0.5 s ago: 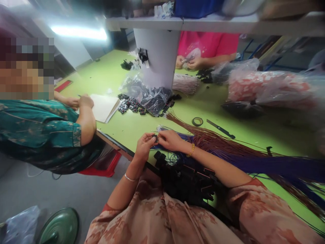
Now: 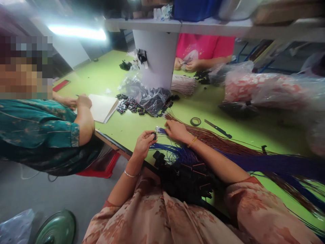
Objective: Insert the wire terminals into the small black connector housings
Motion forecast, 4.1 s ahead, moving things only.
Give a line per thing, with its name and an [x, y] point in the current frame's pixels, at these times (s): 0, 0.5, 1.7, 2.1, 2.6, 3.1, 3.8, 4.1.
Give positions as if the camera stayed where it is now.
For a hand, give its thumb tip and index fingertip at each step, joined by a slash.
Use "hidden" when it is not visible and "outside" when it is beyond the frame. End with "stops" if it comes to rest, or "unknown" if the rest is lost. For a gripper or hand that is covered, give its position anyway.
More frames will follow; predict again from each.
small black connector housing: [154, 136] [154, 135] [156, 134] [160, 135] stops
thin blue wire: [164, 129] [162, 129] [161, 133] [162, 135] [172, 137] [172, 137] hidden hidden
thin brown wire: hidden hidden hidden hidden [173, 118] [166, 116] [164, 124] [164, 131]
right hand: [166, 129]/[167, 128] [165, 127]/[165, 127] [161, 135]/[163, 137] [163, 137]/[163, 138] [176, 117]/[176, 119] [169, 117]/[169, 118] [165, 126]/[165, 128] [165, 133]/[167, 134]

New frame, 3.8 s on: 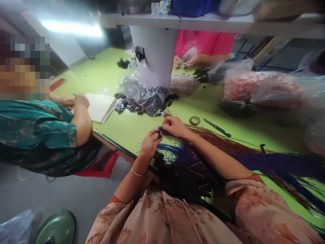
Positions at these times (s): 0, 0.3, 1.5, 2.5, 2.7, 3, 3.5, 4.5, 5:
small black connector housing: hidden hidden hidden [141, 116] [139, 120] [135, 123] [147, 133] [151, 136] [151, 136]
thin brown wire: [163, 123] [163, 131] [165, 135] hidden hidden hidden hidden hidden hidden
left hand: [159, 133]/[158, 131] [159, 133]/[157, 131] [164, 136]/[162, 133] [142, 118]/[143, 116] [139, 123]/[142, 120] [137, 124]/[136, 121] [148, 135]/[147, 129] [153, 136]/[150, 134] [152, 137]/[151, 134]
right hand: [164, 126]/[164, 127] [164, 133]/[166, 134] [167, 133]/[168, 136] [158, 140]/[158, 140] [159, 139]/[158, 140] [160, 136]/[159, 138] [156, 137]/[157, 139] [156, 139]/[155, 140] [167, 130]/[166, 130]

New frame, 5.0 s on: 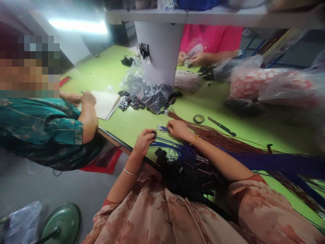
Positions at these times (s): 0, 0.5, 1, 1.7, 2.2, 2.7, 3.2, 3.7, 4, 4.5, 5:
small black connector housing: [154, 134] [157, 130] [157, 130] [160, 131] stops
thin blue wire: [167, 128] [161, 128] [162, 131] [163, 132] [165, 130] [174, 132] [174, 132] hidden hidden hidden hidden
thin brown wire: hidden hidden hidden hidden hidden [176, 117] [167, 113] [165, 126] [165, 128] stops
left hand: [155, 134]/[154, 131] [157, 131]/[156, 127] [157, 131]/[158, 127] [161, 131]/[159, 128] [162, 130]/[160, 127] [161, 130]/[159, 127] [161, 130]/[159, 127] [160, 130]/[160, 125] [160, 130]/[160, 126] [162, 130]/[160, 126] [163, 131]/[162, 128]
right hand: [170, 127]/[169, 128] [164, 128]/[164, 130] [165, 133]/[166, 134] [164, 133]/[164, 134] [165, 132]/[166, 134] [179, 117]/[179, 119] [170, 115]/[170, 117] [166, 128]/[167, 130] [166, 128]/[168, 131] stops

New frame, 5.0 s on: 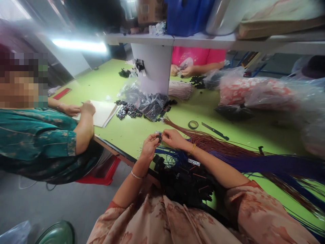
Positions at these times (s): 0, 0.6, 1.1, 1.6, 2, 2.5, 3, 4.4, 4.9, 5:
small black connector housing: hidden hidden hidden hidden [143, 131] [141, 135] [150, 136] [151, 141] [152, 139] [153, 138]
handful of black connector housings: hidden hidden [129, 111] [144, 124] [141, 123] stops
left hand: [160, 139]/[158, 135] [185, 157]/[190, 150] [132, 112]/[125, 108] [141, 119]/[143, 117] [144, 132]/[145, 133] [143, 137]/[144, 134] [150, 135]/[151, 132] [154, 140]/[151, 138] [153, 138]/[152, 136] [153, 136]/[152, 135]
right hand: [162, 137]/[165, 140] [157, 145]/[159, 146] [157, 145]/[157, 145] [158, 142]/[157, 143] [155, 136]/[155, 137] [156, 136]/[156, 138] [157, 140]/[158, 142] [160, 135]/[162, 138] [166, 133]/[165, 134] [161, 135]/[162, 136]

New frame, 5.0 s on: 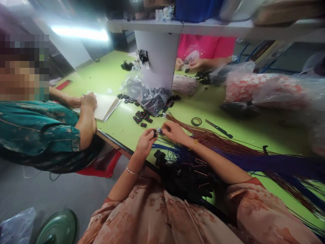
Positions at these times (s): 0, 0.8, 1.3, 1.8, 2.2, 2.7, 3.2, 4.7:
small black connector housing: [154, 133] [156, 132] [159, 134] [160, 133] [159, 133] [161, 132] [161, 133] hidden
thin blue wire: [160, 130] [161, 132] [161, 134] [166, 137] [171, 135] hidden hidden hidden
thin brown wire: hidden hidden hidden hidden [166, 116] [165, 130] [165, 132] hidden
left hand: [155, 131]/[154, 130] [157, 131]/[156, 130] [160, 132]/[157, 132] [161, 131]/[158, 132] [159, 131]/[157, 131] [160, 129]/[159, 128] [161, 130]/[160, 129] [145, 126]/[149, 124]
right hand: [163, 130]/[164, 132] [162, 135]/[165, 136] [162, 135]/[164, 137] [164, 128]/[164, 130] [168, 119]/[167, 119] [167, 129]/[168, 132] [166, 131]/[168, 134] [160, 135]/[161, 138]

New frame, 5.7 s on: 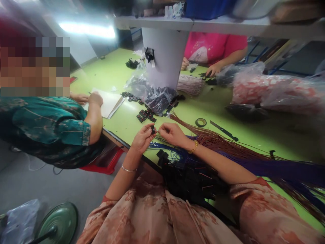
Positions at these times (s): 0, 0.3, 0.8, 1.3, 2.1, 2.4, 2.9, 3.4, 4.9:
small black connector housing: [153, 129] [154, 129] [155, 132] [157, 133] [158, 132] [160, 130] [161, 130] [163, 131] [165, 131]
thin blue wire: hidden hidden hidden hidden [169, 129] [165, 129] [165, 131] [166, 132] [175, 137]
left hand: [153, 129]/[153, 124] [154, 130]/[154, 125] [157, 132]/[154, 128] [160, 134]/[156, 130] [159, 133]/[157, 128] [161, 131]/[159, 127] [162, 131]/[161, 127] [166, 133]/[163, 129] [165, 132]/[163, 128]
right hand: [160, 131]/[162, 135] [161, 131]/[165, 136] [160, 133]/[163, 137] [160, 135]/[163, 139] [171, 127]/[171, 129] [168, 130]/[168, 132] [168, 133]/[170, 136] [168, 133]/[169, 136] [170, 125]/[170, 126]

